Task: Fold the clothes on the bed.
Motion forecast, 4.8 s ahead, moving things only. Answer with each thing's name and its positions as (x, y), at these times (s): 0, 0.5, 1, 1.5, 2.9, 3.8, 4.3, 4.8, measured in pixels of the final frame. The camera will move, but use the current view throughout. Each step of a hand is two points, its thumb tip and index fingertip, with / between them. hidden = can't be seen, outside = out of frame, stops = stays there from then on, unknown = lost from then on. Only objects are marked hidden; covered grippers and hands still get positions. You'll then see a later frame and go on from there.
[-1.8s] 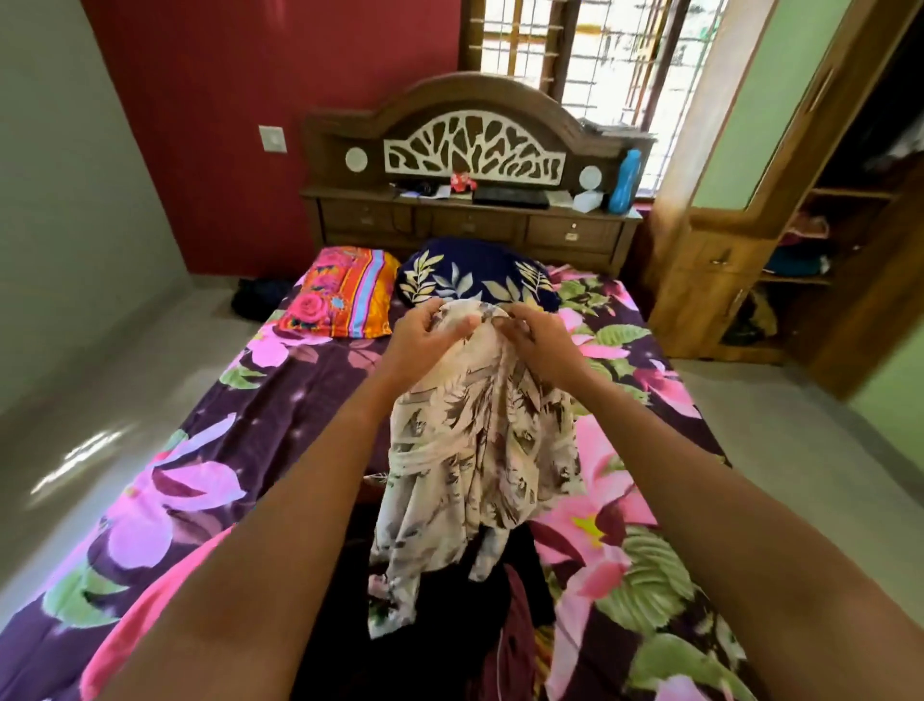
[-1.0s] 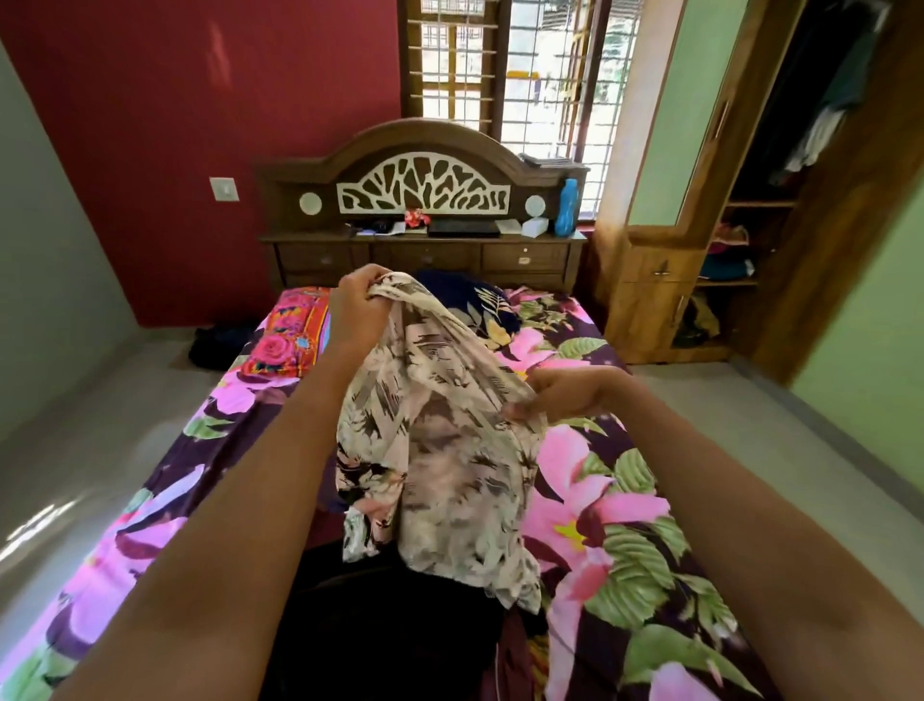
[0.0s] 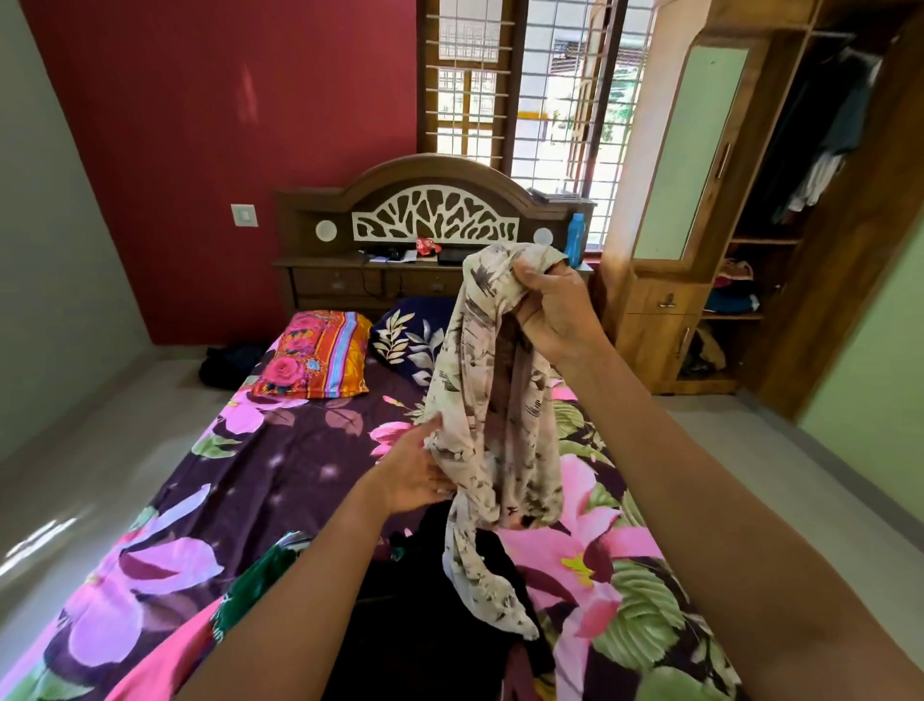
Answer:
cream leaf-print garment: (491, 412) (492, 414) (493, 499) (501, 505) (538, 532) (489, 481) (471, 442) (447, 454)
left hand: (448, 422)/(461, 462) (435, 333)/(449, 340) (442, 392)/(454, 396) (414, 345)/(433, 343) (418, 376)/(401, 381) (539, 296)/(548, 328) (472, 244)/(488, 273) (465, 251)/(482, 279)
right hand: (511, 267)/(507, 249) (542, 337)/(532, 347) (554, 435)/(557, 427) (575, 410)/(580, 413) (685, 393)/(678, 399) (538, 333)/(547, 319) (502, 432)/(494, 390) (475, 406)/(474, 335)

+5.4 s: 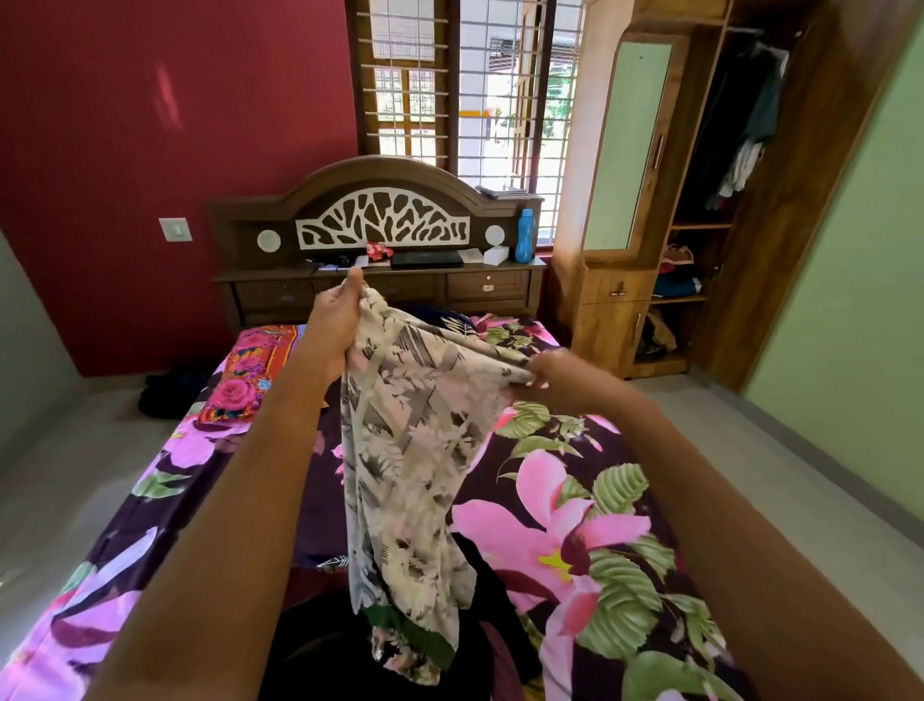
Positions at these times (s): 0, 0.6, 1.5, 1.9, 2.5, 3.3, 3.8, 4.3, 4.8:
cream leaf-print garment: (416, 463) (495, 488) (556, 472) (578, 476) (563, 514) (510, 488) (548, 499) (544, 515) (508, 489)
left hand: (359, 267)/(381, 294) (419, 275)/(412, 307) (490, 416)/(496, 407) (497, 409)/(521, 383) (565, 461)/(536, 458) (483, 348)/(469, 369) (469, 406)/(450, 407) (444, 371)/(457, 368) (453, 358)/(466, 352)
right hand: (504, 397)/(519, 393) (538, 274)/(526, 280) (616, 289)/(608, 279) (631, 289)/(622, 275) (596, 303)/(587, 297) (576, 389)/(571, 381) (616, 343)/(609, 365) (614, 412)/(618, 421) (616, 458)/(641, 449)

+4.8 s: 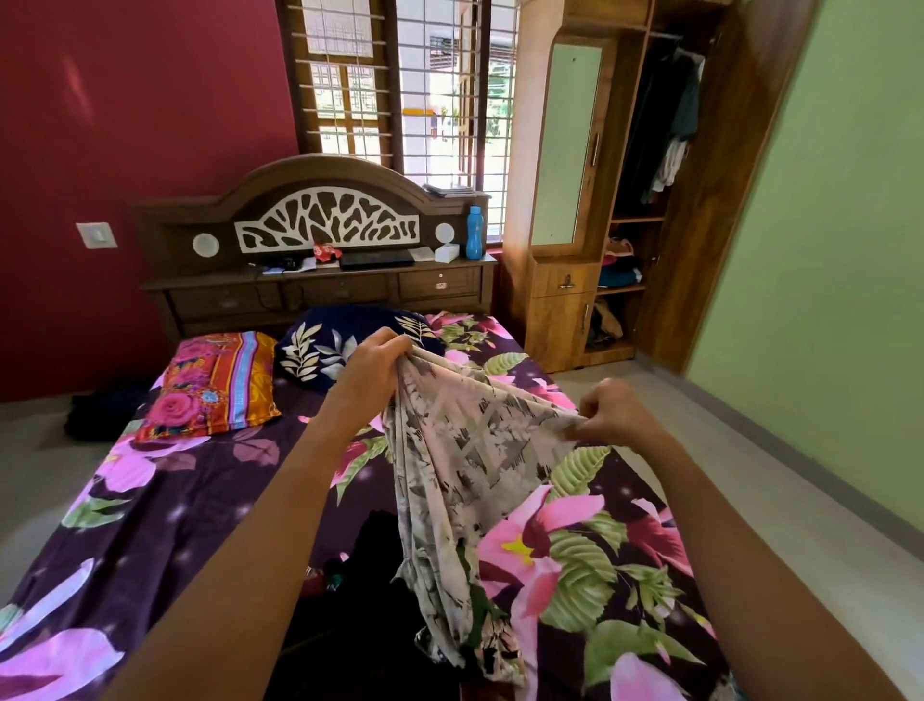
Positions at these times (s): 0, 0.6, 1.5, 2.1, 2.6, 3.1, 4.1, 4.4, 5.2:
cream leaf-print garment: (459, 477) (529, 423) (548, 459) (548, 421) (582, 484) (616, 389) (573, 552) (580, 565) (588, 613)
left hand: (398, 353)/(412, 347) (401, 313)/(408, 330) (446, 311)/(448, 309) (429, 281)/(434, 269) (486, 302)/(491, 293) (550, 284)/(557, 277) (494, 619)/(496, 619) (510, 639)/(512, 641) (534, 583)/(531, 584)
right hand: (560, 439)/(581, 428) (614, 233)/(612, 223) (707, 298)/(704, 294) (754, 295)/(748, 296) (787, 325)/(775, 329) (752, 301)/(745, 296) (676, 647)/(675, 639) (680, 662)/(674, 668) (660, 608)/(663, 615)

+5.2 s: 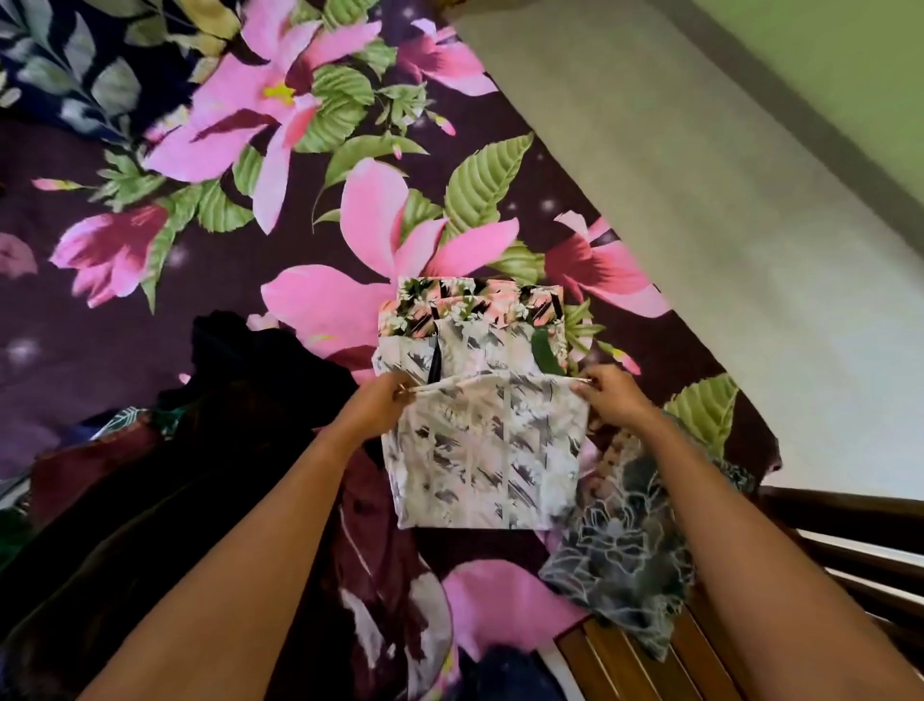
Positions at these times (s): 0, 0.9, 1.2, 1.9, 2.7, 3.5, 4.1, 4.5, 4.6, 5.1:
cream leaf-print garment: (481, 412) (475, 370) (476, 371) (476, 394) (475, 357) (512, 360) (488, 361) (486, 360) (486, 361) (499, 377)
left hand: (408, 394)/(407, 392) (436, 475)/(436, 429) (417, 499)/(433, 449) (404, 452)/(420, 446) (462, 390)/(463, 365) (502, 378)/(510, 375) (476, 366)/(437, 351) (492, 395)/(448, 331) (489, 401)/(463, 338) (498, 403)/(484, 356)
right hand: (570, 386)/(574, 391) (517, 461)/(524, 440) (535, 490)/(531, 455) (562, 457)/(545, 465) (529, 378)/(563, 381) (531, 360)/(545, 351) (507, 367)/(532, 351) (486, 368)/(520, 332) (482, 379)/(517, 334) (496, 390)/(526, 351)

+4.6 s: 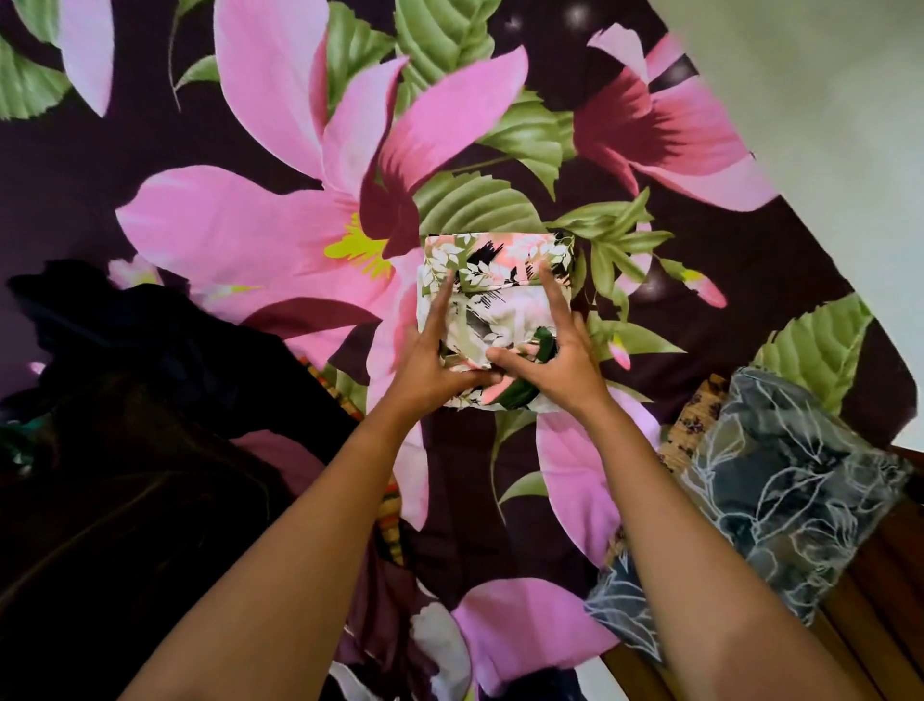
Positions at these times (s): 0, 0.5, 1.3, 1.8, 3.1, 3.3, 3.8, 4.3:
cream leaf-print garment: (491, 315) (515, 344) (778, 547) (773, 550) (738, 542) stops
dark brown velvet top: (123, 542) (123, 542) (123, 542) (123, 542) (123, 542) (123, 542) (145, 567) (44, 660)
left hand: (500, 378)/(449, 278) (516, 390)/(486, 309) (706, 579)/(725, 497) (693, 586)/(725, 502) outside outside outside outside
right hand: (487, 349)/(539, 265) (512, 369)/(555, 297) (749, 610)/(829, 532) (733, 607)/(827, 542) outside outside outside outside

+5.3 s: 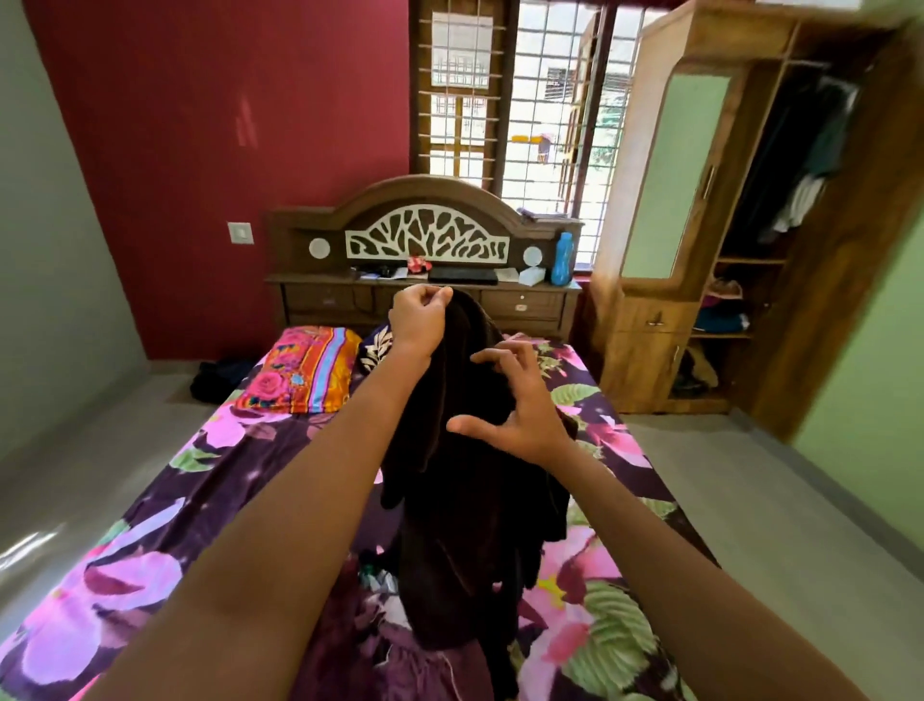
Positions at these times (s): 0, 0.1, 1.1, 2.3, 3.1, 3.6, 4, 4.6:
dark brown velvet top: (462, 477) (463, 470) (531, 503) (557, 480) (536, 487) (529, 480) (575, 483) (606, 507)
left hand: (446, 286)/(450, 295) (456, 273)/(459, 285) (473, 325)/(481, 345) (500, 289)/(498, 299) (560, 296)/(557, 317) (583, 294)/(600, 304) (613, 336)/(609, 269) (595, 425)/(587, 398)
right hand: (448, 426)/(472, 356) (451, 458)/(479, 354) (571, 345)/(572, 331) (700, 290)/(701, 299) (549, 328)/(543, 313) (578, 292)/(585, 279) (615, 259)/(649, 267) (644, 260)/(686, 263)

